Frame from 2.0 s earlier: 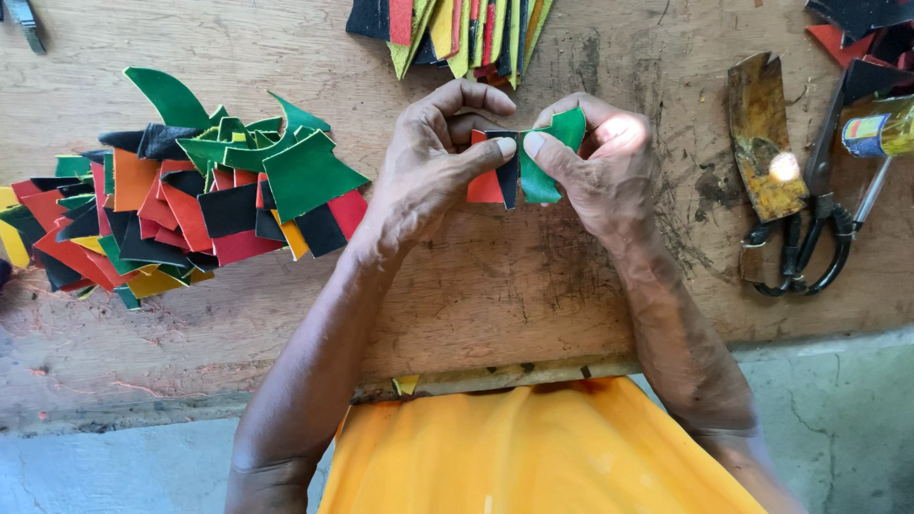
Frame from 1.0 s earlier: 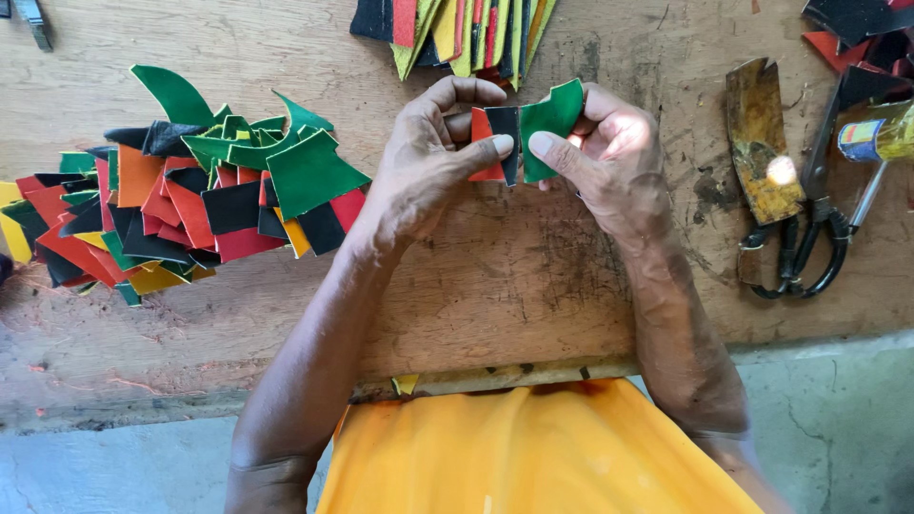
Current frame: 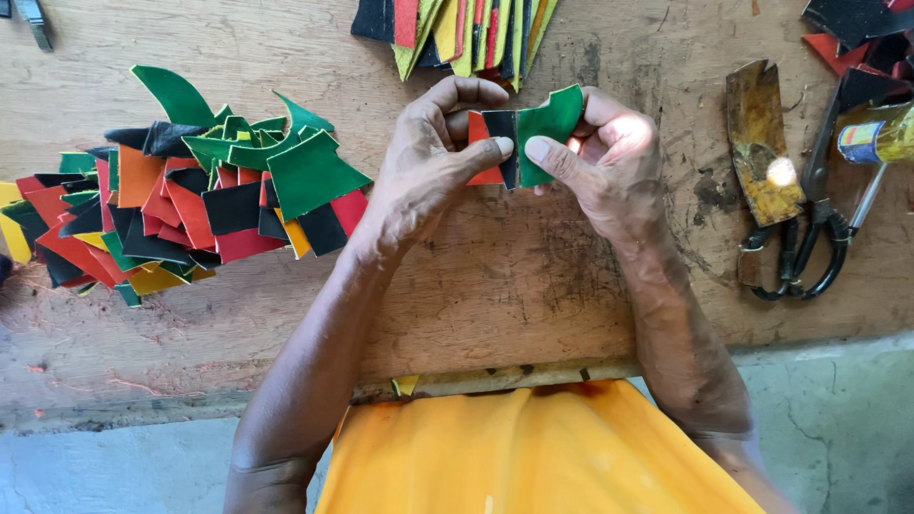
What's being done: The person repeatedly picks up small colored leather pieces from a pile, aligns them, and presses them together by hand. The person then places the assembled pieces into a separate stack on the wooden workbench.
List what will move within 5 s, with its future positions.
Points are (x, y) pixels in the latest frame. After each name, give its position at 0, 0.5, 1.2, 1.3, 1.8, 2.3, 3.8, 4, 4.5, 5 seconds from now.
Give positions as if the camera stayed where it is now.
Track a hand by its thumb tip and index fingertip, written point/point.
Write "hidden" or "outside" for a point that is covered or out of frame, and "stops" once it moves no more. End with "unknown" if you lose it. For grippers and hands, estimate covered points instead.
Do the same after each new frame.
red and black leather piece: (491, 148) (491, 150) (495, 130) (494, 132) (500, 117) (502, 119) (510, 110) (501, 117) (502, 133) (505, 136)
notched green leather piece: (547, 136) (546, 137) (550, 126) (549, 127) (556, 114) (557, 112) (565, 107) (556, 110) (557, 130) (560, 125)
left hand: (508, 146)/(504, 98) (508, 149)/(505, 101) (514, 148)/(513, 92) (513, 149)/(511, 96) (516, 147)/(512, 104) (517, 155)/(518, 116) (519, 144)/(519, 119) (514, 144)/(525, 118) (517, 139)/(523, 123) (512, 125)/(512, 95)
right hand: (534, 144)/(539, 126) (531, 143)/(538, 123) (538, 154)/(534, 127) (537, 155)/(531, 132) (544, 143)/(541, 125) (540, 156)/(539, 117) (532, 149)/(536, 117) (529, 154)/(533, 118) (543, 141)/(541, 131) (553, 130)/(548, 125)

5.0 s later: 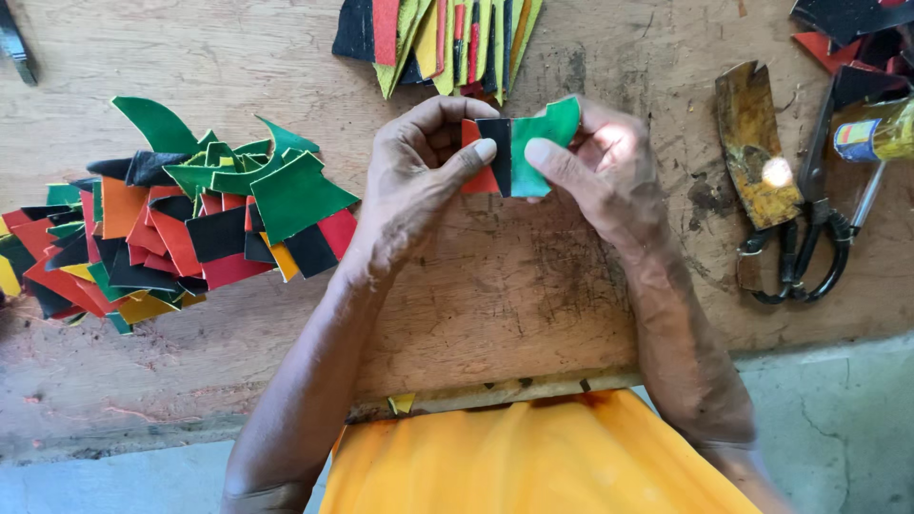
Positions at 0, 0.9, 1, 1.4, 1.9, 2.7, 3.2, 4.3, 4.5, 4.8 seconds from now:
red and black leather piece: (487, 157) (502, 182) (502, 200) (512, 223) (501, 223) stops
notched green leather piece: (541, 146) (539, 158) (540, 174) (551, 212) (534, 192) (533, 191) (533, 191) (525, 205) (524, 214) (526, 204)
small black rubber block: (566, 216) (566, 216) (566, 216) (605, 239) (521, 210) hidden hidden hidden hidden hidden
left hand: (493, 147)/(492, 115) (500, 165)/(504, 142) (517, 174)/(518, 145) (502, 267)/(517, 221) (491, 302)/(510, 243) stops
right hand: (534, 152)/(529, 145) (544, 156)/(551, 147) (592, 166)/(605, 145) (601, 247)/(626, 240) (524, 212)/(537, 206) (520, 199)/(534, 204) (529, 211)/(546, 211) (532, 193)/(545, 201) (526, 193)/(539, 198) (534, 198)/(547, 204)

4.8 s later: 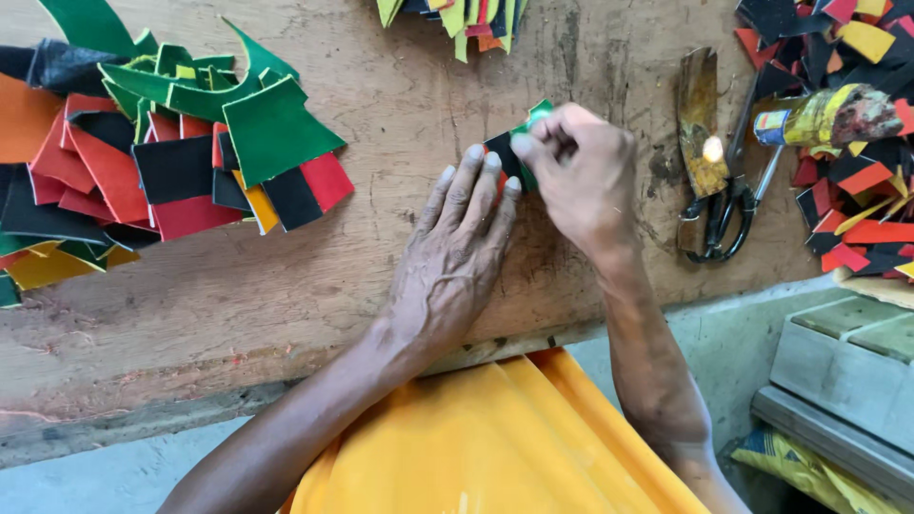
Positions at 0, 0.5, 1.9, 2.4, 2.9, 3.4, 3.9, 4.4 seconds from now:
red and black leather piece: (501, 160) (499, 165) (499, 166) (515, 178) (517, 174) (518, 184) (506, 160) (489, 146)
notched green leather piece: (531, 140) (529, 141) (534, 150) (494, 141) (488, 166) (487, 177) (466, 165) (452, 154)
left hand: (486, 243)/(505, 182) (501, 241)/(496, 180) (494, 243)/(497, 180) (472, 200)/(503, 146) (500, 202)/(511, 148) (504, 208)/(508, 148) (488, 169)/(467, 142) (477, 163)/(445, 136)
right hand: (524, 142)/(538, 148) (515, 144)/(529, 148) (537, 208)/(554, 208) (587, 190)/(598, 193) (510, 169)/(532, 170) (535, 196)/(548, 189) (536, 190)/(544, 178) (512, 183)/(526, 163)

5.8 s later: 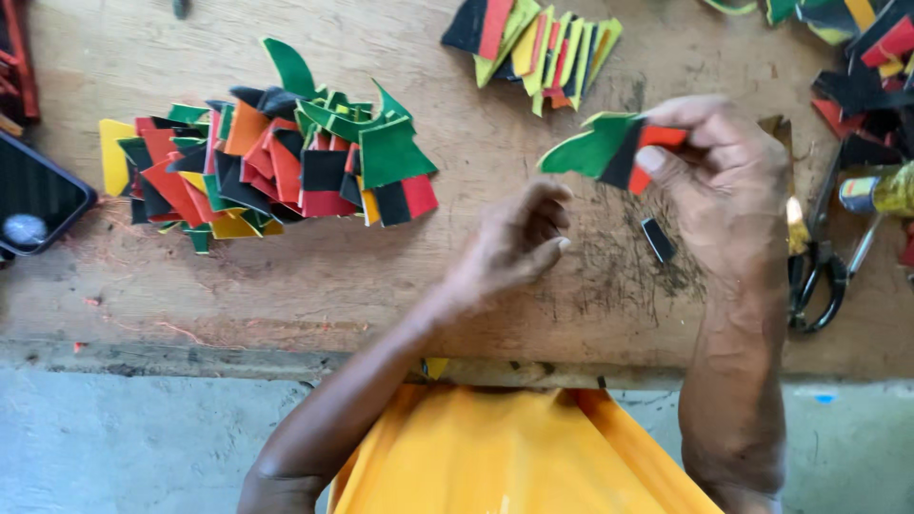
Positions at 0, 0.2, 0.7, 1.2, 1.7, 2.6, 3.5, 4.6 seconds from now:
red and black leather piece: (641, 154) (527, 161) (394, 113) (394, 113) (408, 118) (503, 152) (490, 161) (394, 129)
notched green leather piece: (588, 148) (488, 183) (401, 156) (401, 156) (407, 165) (446, 147) (439, 162) (391, 174)
left hand: (567, 245)/(570, 198) (566, 244)/(572, 217) (565, 252)/(567, 237) (559, 263)/(562, 249) (550, 269)/(559, 252) (480, 158)/(463, 107) (467, 165)/(445, 119) (576, 172)/(586, 98)
right hand: (637, 149)/(647, 128) (525, 166)/(498, 162) (459, 186)/(462, 140) (439, 222)/(404, 155) (409, 140)/(392, 61) (515, 144)/(510, 119) (492, 167)/(487, 124) (646, 62)/(658, 32)

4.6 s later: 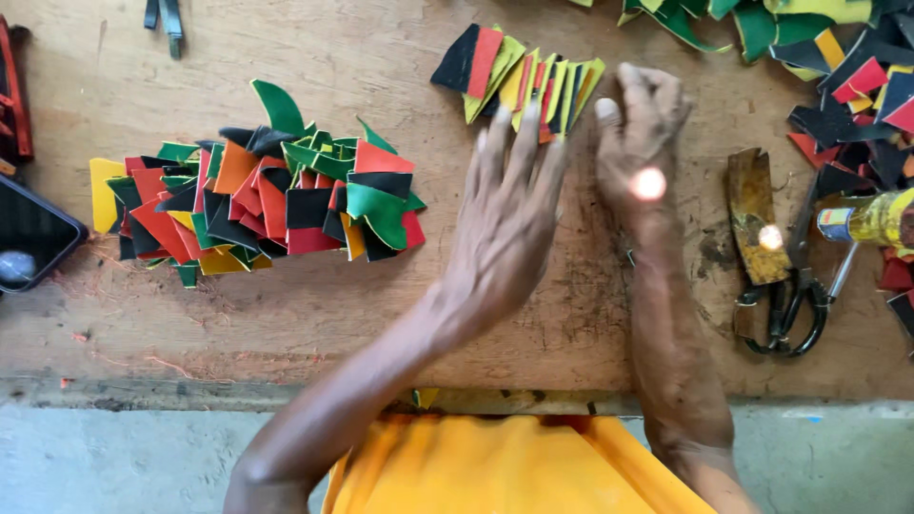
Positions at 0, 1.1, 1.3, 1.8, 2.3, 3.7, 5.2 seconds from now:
black and yellow leather piece: hidden (589, 119) (596, 115) (600, 129) (594, 131) (560, 174) (517, 172)
tall green leather piece: hidden hidden hidden (601, 126) (596, 127) (559, 207) (561, 180)
left hand: (552, 203)/(554, 136) (574, 173)/(584, 81) (572, 163)/(584, 79) (580, 144)/(590, 81) (572, 146)/(601, 83) (550, 177)/(550, 155) (520, 158)/(528, 138)
right hand: (613, 101)/(622, 73) (588, 138)/(614, 76) (599, 131)/(620, 71) (602, 147)/(635, 86) (609, 137)/(624, 109) (557, 198)/(575, 193) (567, 204)/(576, 151)

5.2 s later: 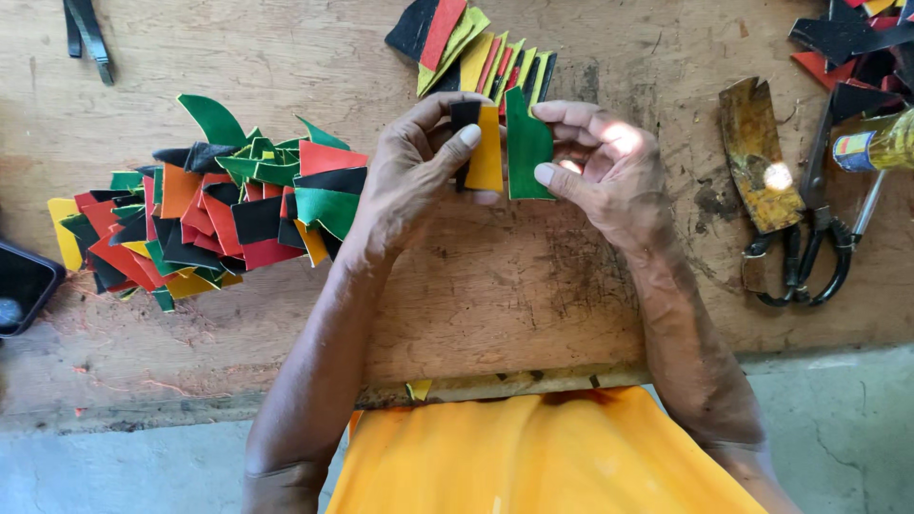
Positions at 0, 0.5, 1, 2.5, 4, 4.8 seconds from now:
black and yellow leather piece: (478, 146) (482, 145) (482, 146) (488, 131) (498, 157) (497, 159)
tall green leather piece: (528, 147) (532, 142) (530, 142) (539, 129) (545, 155) (545, 156)
left hand: (478, 130)/(487, 104) (485, 144)/(492, 112) (487, 148)/(494, 116) (505, 174)/(498, 114) (511, 171)/(503, 126) (517, 171)/(505, 133)
right hand: (539, 174)/(542, 111) (539, 169)/(548, 109) (538, 172)/(547, 109) (525, 174)/(541, 121) (540, 176)/(538, 155) (538, 173)/(542, 151)

